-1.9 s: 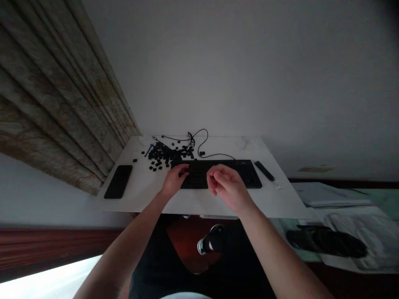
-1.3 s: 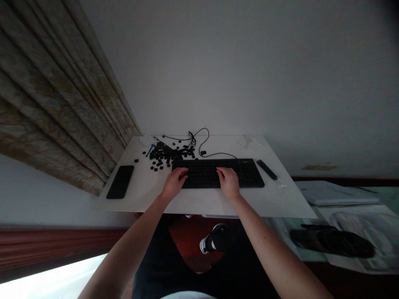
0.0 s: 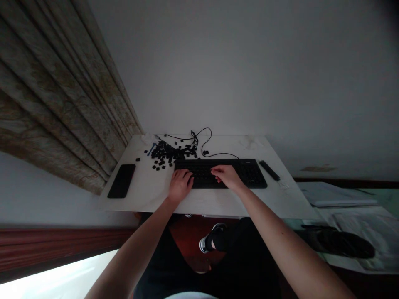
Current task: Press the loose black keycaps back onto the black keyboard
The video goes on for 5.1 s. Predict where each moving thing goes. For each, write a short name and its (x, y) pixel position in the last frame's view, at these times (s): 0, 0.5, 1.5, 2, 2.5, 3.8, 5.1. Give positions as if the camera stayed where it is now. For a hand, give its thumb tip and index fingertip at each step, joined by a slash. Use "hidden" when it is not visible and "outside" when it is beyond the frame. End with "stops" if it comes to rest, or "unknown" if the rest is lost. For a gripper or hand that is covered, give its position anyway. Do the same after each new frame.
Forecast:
black keycap: (211, 170) (203, 173) (203, 173) (203, 173) (203, 171) (235, 172) (248, 170)
left hand: (192, 179)/(193, 175) (195, 181)/(195, 175) (195, 181)/(195, 175) (195, 181)/(195, 175) (194, 180)/(195, 175) (190, 176)/(192, 173) (215, 187)/(217, 182)
right hand: (211, 172)/(209, 172) (203, 173)/(202, 174) (200, 177)/(204, 174) (204, 175)/(205, 173) (203, 170)/(205, 170) (235, 175)/(233, 172) (247, 172)/(246, 172)

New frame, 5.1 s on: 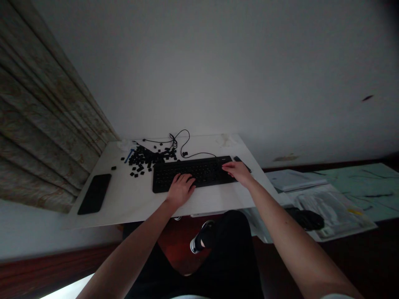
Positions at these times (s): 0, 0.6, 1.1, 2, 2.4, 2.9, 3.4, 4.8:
black keycap: (223, 167) (215, 173) (183, 159) hidden hidden hidden hidden hidden
black keycap: hidden hidden hidden hidden hidden (150, 153) (184, 168) (206, 166)
left hand: (193, 186)/(196, 181) (167, 180)/(169, 176) (149, 177)/(151, 172) (154, 159)/(153, 153) (149, 160)/(151, 157) (152, 155)/(154, 153) (183, 171)/(182, 166) (169, 184)/(170, 176)
right hand: (222, 169)/(221, 168) (216, 174)/(214, 174) (184, 159)/(182, 160) (184, 162)/(180, 161) (203, 170)/(202, 170) (202, 170)/(201, 171) (200, 174)/(200, 172) (207, 168)/(205, 167)

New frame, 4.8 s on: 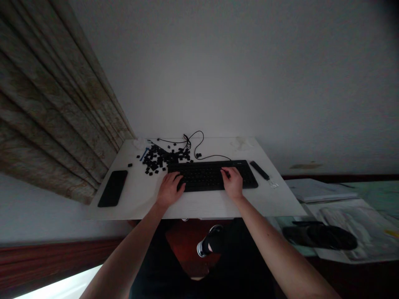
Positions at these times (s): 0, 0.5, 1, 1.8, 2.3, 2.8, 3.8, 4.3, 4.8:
black keycap: (222, 169) (208, 173) (207, 173) (207, 172) hidden hidden hidden hidden hidden
black keycap: hidden hidden hidden hidden hidden hidden hidden (164, 154) (202, 178)
left hand: (184, 185)/(185, 178) (183, 184)/(184, 178) (184, 185)/(185, 178) (182, 182)/(183, 177) (168, 171)/(172, 166) (161, 160)/(158, 153) (166, 157)/(167, 155) (164, 154)/(166, 153) (201, 181)/(203, 175)
right hand: (223, 171)/(221, 170) (206, 173)/(206, 174) (206, 174)/(207, 173) (206, 171)/(210, 172) (212, 175)/(212, 176) (212, 175)/(212, 176) (212, 175)/(211, 176) (223, 171)/(221, 171) (221, 176)/(220, 175)

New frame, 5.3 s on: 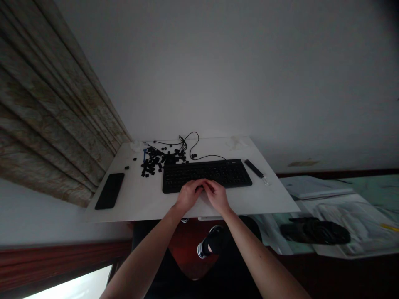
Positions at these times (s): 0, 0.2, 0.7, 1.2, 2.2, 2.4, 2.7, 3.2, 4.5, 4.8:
black keycap: (203, 184) (201, 182) (210, 179) (209, 180) (211, 170) (208, 170) stops
left hand: (200, 189)/(206, 181) (199, 186)/(202, 180) (170, 179)/(172, 176) (170, 179)/(171, 176) (175, 181)/(175, 176) (181, 185)/(180, 177) stops
right hand: (204, 185)/(201, 184) (204, 185)/(201, 183) (212, 180)/(210, 179) (207, 183)/(208, 180) (209, 172)/(211, 169) stops

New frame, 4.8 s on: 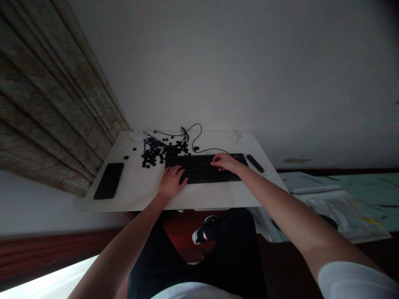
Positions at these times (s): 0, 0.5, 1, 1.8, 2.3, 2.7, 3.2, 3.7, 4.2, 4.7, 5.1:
black keycap: hidden hidden hidden hidden (160, 150) (161, 143) (200, 164) (208, 167) (222, 164) (222, 163) (197, 167)
left hand: (186, 179)/(186, 171) (186, 179)/(186, 171) (186, 179)/(186, 171) (159, 156)/(157, 152) (160, 154)/(162, 153) (158, 144)/(158, 141) (198, 167)/(197, 162) (207, 170)/(207, 165) (162, 169)/(166, 166) stops
right hand: (209, 165)/(213, 164) (209, 165)/(214, 164) (211, 165)/(215, 166) (212, 166)/(212, 168) (213, 166)/(213, 168) (213, 166)/(213, 168) (211, 171)/(210, 167) (210, 171)/(208, 166) (222, 165)/(221, 163) (224, 164)/(221, 161) (198, 169)/(197, 167)

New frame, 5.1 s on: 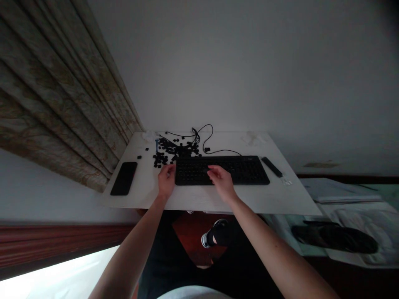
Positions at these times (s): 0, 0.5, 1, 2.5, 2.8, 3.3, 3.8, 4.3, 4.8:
black keycap: (208, 169) (198, 177) (229, 182) (230, 163) (230, 161) (229, 161) (230, 158) (229, 158) (226, 159)
left hand: (173, 170)/(176, 167) (194, 184)/(195, 173) (228, 186)/(230, 181) (225, 179)/(224, 173) (225, 179)/(224, 173) (225, 179)/(224, 173) (227, 162)/(227, 162) (228, 164)/(229, 159) (223, 157)/(228, 159)
right hand: (209, 171)/(208, 169) (200, 179)/(199, 179) (232, 184)/(229, 184) (228, 163)/(230, 164) (229, 161)/(230, 163) (228, 163)/(230, 163) (227, 163)/(232, 163) (228, 163)/(232, 163) (233, 171)/(230, 164)

